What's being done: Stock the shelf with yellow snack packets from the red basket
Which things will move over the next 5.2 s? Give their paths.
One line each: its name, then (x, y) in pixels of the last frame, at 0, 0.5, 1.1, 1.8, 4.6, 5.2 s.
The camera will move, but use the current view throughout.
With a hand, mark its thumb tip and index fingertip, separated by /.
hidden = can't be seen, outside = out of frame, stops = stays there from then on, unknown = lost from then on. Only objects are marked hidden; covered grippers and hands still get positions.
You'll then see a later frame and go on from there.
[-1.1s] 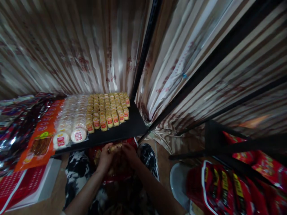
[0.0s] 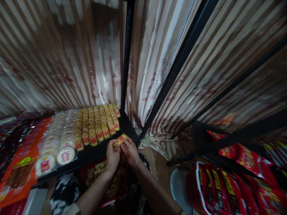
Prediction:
yellow snack packet: (120, 141) (122, 125) (122, 115) (120, 115) stops
left hand: (118, 147)/(118, 142) (119, 125)/(122, 117) (115, 114)/(119, 110) (119, 116)/(121, 116) (95, 177)/(96, 181) (97, 175)/(97, 174)
right hand: (124, 139)/(125, 137) (124, 127)/(125, 124) (123, 116)/(122, 113) (120, 117)/(119, 112) (96, 176)/(94, 177) unknown

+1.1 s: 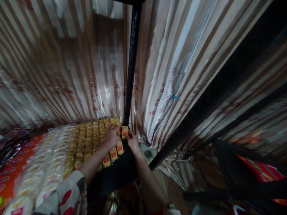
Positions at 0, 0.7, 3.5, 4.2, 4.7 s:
left hand: (117, 133)/(122, 128) (121, 136)/(124, 135) outside outside outside/(90, 212)
right hand: (126, 135)/(125, 130) (122, 134)/(121, 128) outside unknown

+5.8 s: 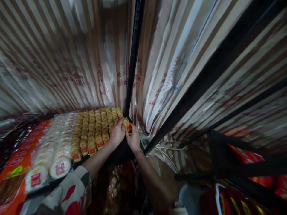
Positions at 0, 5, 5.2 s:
yellow snack packet: hidden (109, 175) (116, 163)
right hand: (127, 130)/(130, 123) (114, 185)/(113, 169) (117, 173)/(115, 160)

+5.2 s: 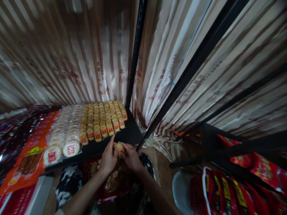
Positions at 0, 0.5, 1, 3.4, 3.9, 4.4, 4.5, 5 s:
yellow snack packet: (119, 148) (131, 118) (127, 116) (125, 118) stops
yellow snack packet: hidden hidden hidden hidden hidden (115, 159) (118, 156) (125, 138)
left hand: (117, 148)/(114, 136) (128, 123)/(130, 115) (126, 126)/(129, 120) unknown
right hand: (121, 153)/(119, 144) (130, 121)/(131, 117) (127, 118)/(128, 115) unknown

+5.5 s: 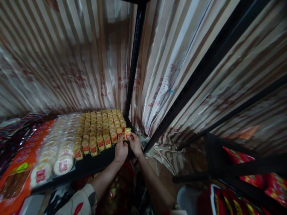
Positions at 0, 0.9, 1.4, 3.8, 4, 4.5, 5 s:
yellow snack packet: hidden hidden hidden (112, 177) (112, 171) (118, 153) (86, 153)
left hand: (125, 144)/(125, 135) (122, 144)/(122, 136) (123, 142)/(125, 136) (111, 192)/(112, 185) (111, 181)/(110, 176) (114, 161)/(114, 156) (83, 162)/(82, 158)
right hand: (129, 136)/(128, 133) (125, 134)/(127, 128) (125, 133)/(126, 129) (113, 172)/(113, 166) (113, 171)/(115, 164) (118, 159)/(118, 153) (88, 161)/(89, 152)

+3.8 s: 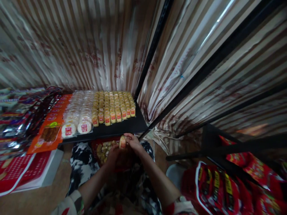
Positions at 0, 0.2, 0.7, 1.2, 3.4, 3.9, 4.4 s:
yellow snack packet: (122, 142) (123, 137) (128, 126) (102, 123) stops
left hand: (123, 149)/(123, 146) (124, 141)/(122, 140) (125, 131)/(125, 128) (101, 127)/(99, 125) unknown
right hand: (124, 137)/(124, 135) (125, 135)/(126, 133) (129, 129)/(128, 126) (105, 127)/(105, 121) (112, 154)/(109, 155) (111, 153)/(108, 152) (119, 145)/(117, 146)

